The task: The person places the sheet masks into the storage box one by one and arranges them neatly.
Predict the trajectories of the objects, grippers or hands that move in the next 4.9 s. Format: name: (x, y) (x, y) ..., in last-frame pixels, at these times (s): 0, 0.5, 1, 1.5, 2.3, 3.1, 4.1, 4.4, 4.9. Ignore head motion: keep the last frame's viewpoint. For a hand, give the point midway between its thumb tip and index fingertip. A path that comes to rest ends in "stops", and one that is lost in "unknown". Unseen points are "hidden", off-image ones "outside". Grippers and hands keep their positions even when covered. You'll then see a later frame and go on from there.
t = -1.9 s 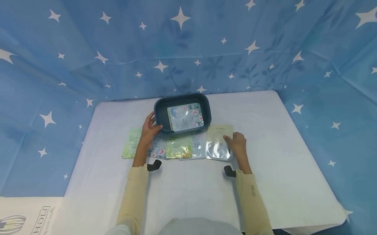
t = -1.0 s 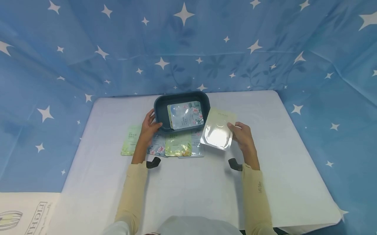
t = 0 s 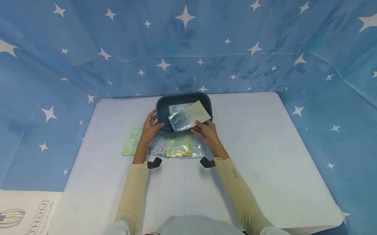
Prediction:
blue floral sheet mask packet: (194, 143) (194, 143) (194, 143) (194, 143) (194, 143) (194, 143) (195, 142) (197, 142) (203, 142)
right hand: (199, 120) (198, 121) (196, 123) (199, 123) (210, 134) (206, 134) (205, 135) (209, 134) (217, 134)

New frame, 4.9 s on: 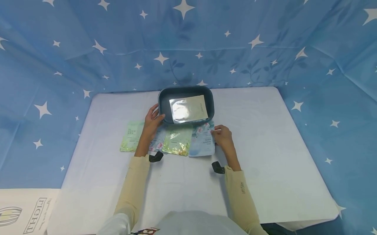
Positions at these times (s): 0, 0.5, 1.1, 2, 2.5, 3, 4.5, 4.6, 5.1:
blue floral sheet mask packet: (201, 138) (208, 140) (200, 120) (191, 109) (190, 108) (186, 108) stops
right hand: (215, 130) (221, 129) (215, 115) (203, 114) (203, 114) (198, 118) (191, 130) stops

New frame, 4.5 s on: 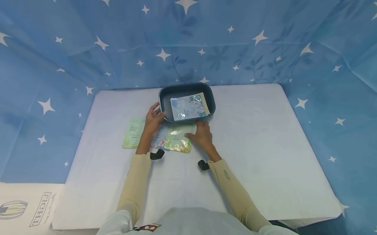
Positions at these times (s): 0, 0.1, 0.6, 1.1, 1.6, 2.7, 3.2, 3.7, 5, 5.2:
blue floral sheet mask packet: (188, 106) (188, 106) (188, 105) (187, 105) (187, 105) (187, 106) (188, 105) (182, 101) hidden hidden
green sheet mask packet: (180, 137) (180, 137) (180, 137) (179, 138) (178, 139) (187, 139) (193, 135) (197, 111) (191, 106) (191, 105)
right hand: (193, 128) (193, 128) (194, 127) (196, 125) (195, 126) (198, 130) (202, 123) (213, 105) (204, 105) (201, 107)

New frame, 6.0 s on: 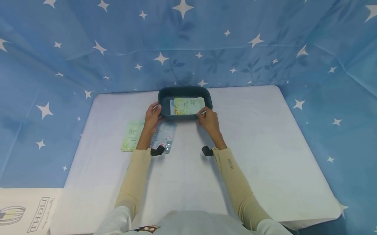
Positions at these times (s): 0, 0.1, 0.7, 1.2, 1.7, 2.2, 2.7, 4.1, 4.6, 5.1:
blue sheet mask packet with pink flowers: (162, 137) (162, 137) (162, 137) (162, 137) (162, 137) (162, 137) (162, 137) (162, 137) (159, 137) (154, 134)
left hand: (162, 103) (162, 103) (163, 106) (164, 107) (165, 109) (165, 109) (156, 115) (159, 130) (154, 132) (151, 129)
right hand: (201, 113) (201, 113) (200, 115) (202, 115) (215, 108) stops

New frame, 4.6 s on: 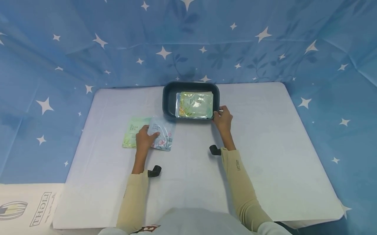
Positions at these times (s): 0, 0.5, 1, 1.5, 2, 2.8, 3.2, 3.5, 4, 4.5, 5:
blue sheet mask packet with pink flowers: (161, 134) (156, 131) (146, 123) (164, 116) (178, 107) (193, 110) (192, 108) stops
left hand: (156, 129) (153, 127) (144, 117) (162, 113) (177, 105) (192, 103) (181, 100) (180, 101) (182, 105) (150, 111) (132, 127)

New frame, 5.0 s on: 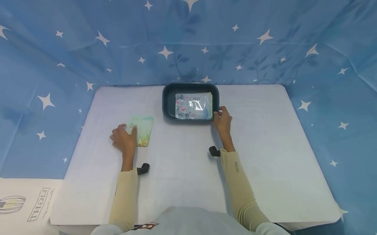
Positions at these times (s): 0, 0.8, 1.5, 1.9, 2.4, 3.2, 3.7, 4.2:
green sheet mask packet: (139, 131) (139, 131) (136, 133) (139, 130) (145, 125) (170, 115) (193, 109) (205, 111)
left hand: (132, 126) (137, 131) (134, 128) (135, 124) (140, 119) (161, 109) (181, 100) (192, 100)

